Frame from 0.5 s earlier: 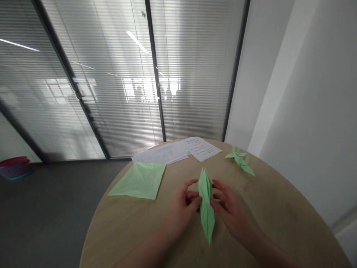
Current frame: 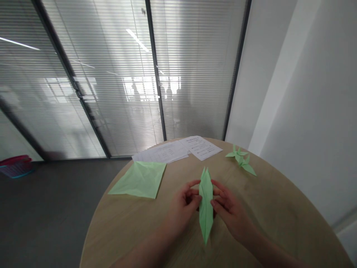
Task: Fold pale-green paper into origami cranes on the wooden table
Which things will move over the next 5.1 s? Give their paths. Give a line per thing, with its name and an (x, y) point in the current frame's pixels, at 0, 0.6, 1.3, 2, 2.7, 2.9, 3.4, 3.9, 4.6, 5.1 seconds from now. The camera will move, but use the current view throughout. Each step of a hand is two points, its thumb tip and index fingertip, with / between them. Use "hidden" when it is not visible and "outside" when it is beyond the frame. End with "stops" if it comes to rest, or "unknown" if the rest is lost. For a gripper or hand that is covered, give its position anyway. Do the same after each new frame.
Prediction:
left hand: (205, 197)/(202, 183) (203, 198)/(202, 184) (206, 198)/(206, 199) (207, 200)/(196, 200) (206, 197)/(201, 194) (207, 199)/(203, 195) (207, 200)/(205, 202) (207, 200)/(204, 203) (205, 197)/(201, 198) (207, 199)/(201, 200)
right hand: (211, 201)/(209, 183) (212, 199)/(211, 194) (214, 199)/(210, 204) (209, 204)/(218, 206) (209, 202)/(207, 202) (207, 204)/(206, 203) (206, 205)/(206, 202) (205, 207)/(208, 201) (208, 201)/(206, 201) (208, 201)/(209, 203)

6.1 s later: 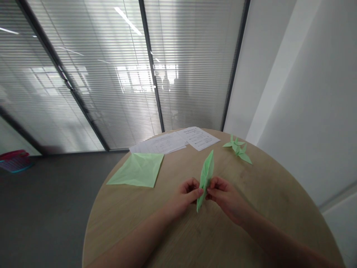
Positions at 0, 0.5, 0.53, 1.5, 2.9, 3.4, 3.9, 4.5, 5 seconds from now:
pale-green origami paper: (205, 179) (204, 177) (205, 177) (202, 181) (202, 187) (200, 185) (201, 184) (202, 186) (196, 201)
left hand: (205, 190)/(198, 193) (204, 189)/(199, 191) (203, 190)/(199, 191) (194, 180)/(195, 183) (200, 186)/(199, 187) (192, 180)/(189, 185) (184, 177)/(183, 181) (201, 189)/(198, 180) (195, 189)/(195, 186)
right hand: (207, 189)/(213, 191) (202, 192)/(204, 190) (202, 194)/(204, 190) (198, 200)/(203, 196) (204, 189)/(200, 191) (207, 187)/(205, 188) (209, 187)/(213, 188) (203, 198)/(201, 179) (205, 197)/(209, 190)

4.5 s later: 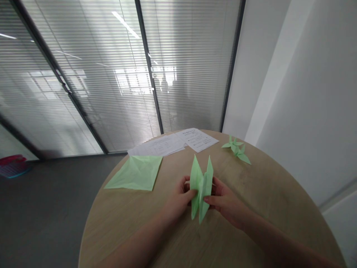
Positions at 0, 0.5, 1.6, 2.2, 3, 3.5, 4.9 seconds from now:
pale-green origami paper: (201, 188) (195, 205) (204, 201) (200, 192) (199, 195) (202, 194) (206, 197)
left hand: (200, 191)/(197, 183) (194, 192)/(194, 189) (192, 198)/(195, 197) (188, 181)/(191, 185) (192, 183)/(193, 190) (192, 182)/(192, 189) (198, 188)/(194, 200)
right hand: (203, 201)/(200, 181) (204, 200)/(208, 193) (217, 195)/(231, 204) (207, 193)/(206, 193) (204, 198)/(206, 192) (211, 186)/(212, 191) (215, 189)/(213, 190)

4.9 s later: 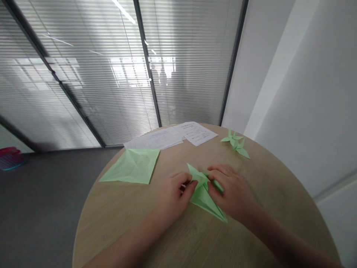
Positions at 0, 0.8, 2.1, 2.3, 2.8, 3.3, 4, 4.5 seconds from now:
pale-green origami paper: (203, 191) (208, 183) (210, 174) (207, 170) (204, 174) (204, 171) (207, 183) (211, 184)
right hand: (212, 183)/(210, 184) (222, 177)/(223, 183) (213, 175)/(209, 175) (216, 171)/(212, 170) (210, 183)/(208, 184) (212, 182)/(206, 174) (212, 182)/(206, 178) (216, 182)/(210, 178)

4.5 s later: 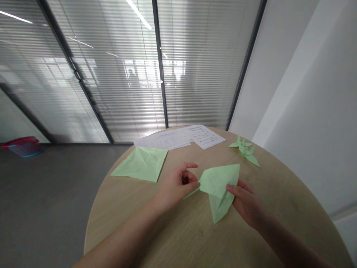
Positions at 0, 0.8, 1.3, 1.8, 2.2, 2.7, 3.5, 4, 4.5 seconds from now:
pale-green origami paper: (220, 188) (213, 180) (212, 183) (211, 185) (208, 179) (206, 181) (207, 176) (207, 180) (201, 177)
left hand: (199, 184)/(198, 168) (184, 171)/(191, 169) (190, 174)/(191, 173) (196, 180)/(190, 183) (191, 171)/(186, 176) unknown

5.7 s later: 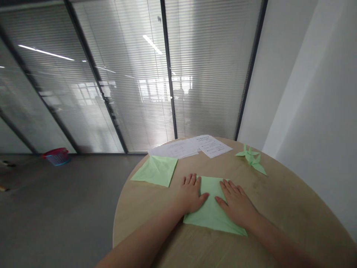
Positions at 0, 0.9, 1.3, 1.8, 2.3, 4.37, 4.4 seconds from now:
pale-green origami paper: (213, 206) (216, 202) (207, 201) (213, 199) (213, 198) (153, 168) (153, 168)
left hand: (208, 194)/(200, 177) (207, 217)/(198, 193) unknown
right hand: (218, 197)/(221, 183) (230, 189)/(229, 178) (209, 191)/(211, 179) (223, 187)/(220, 176) (225, 210)/(223, 196) (236, 210)/(232, 199) (236, 210)/(232, 199)

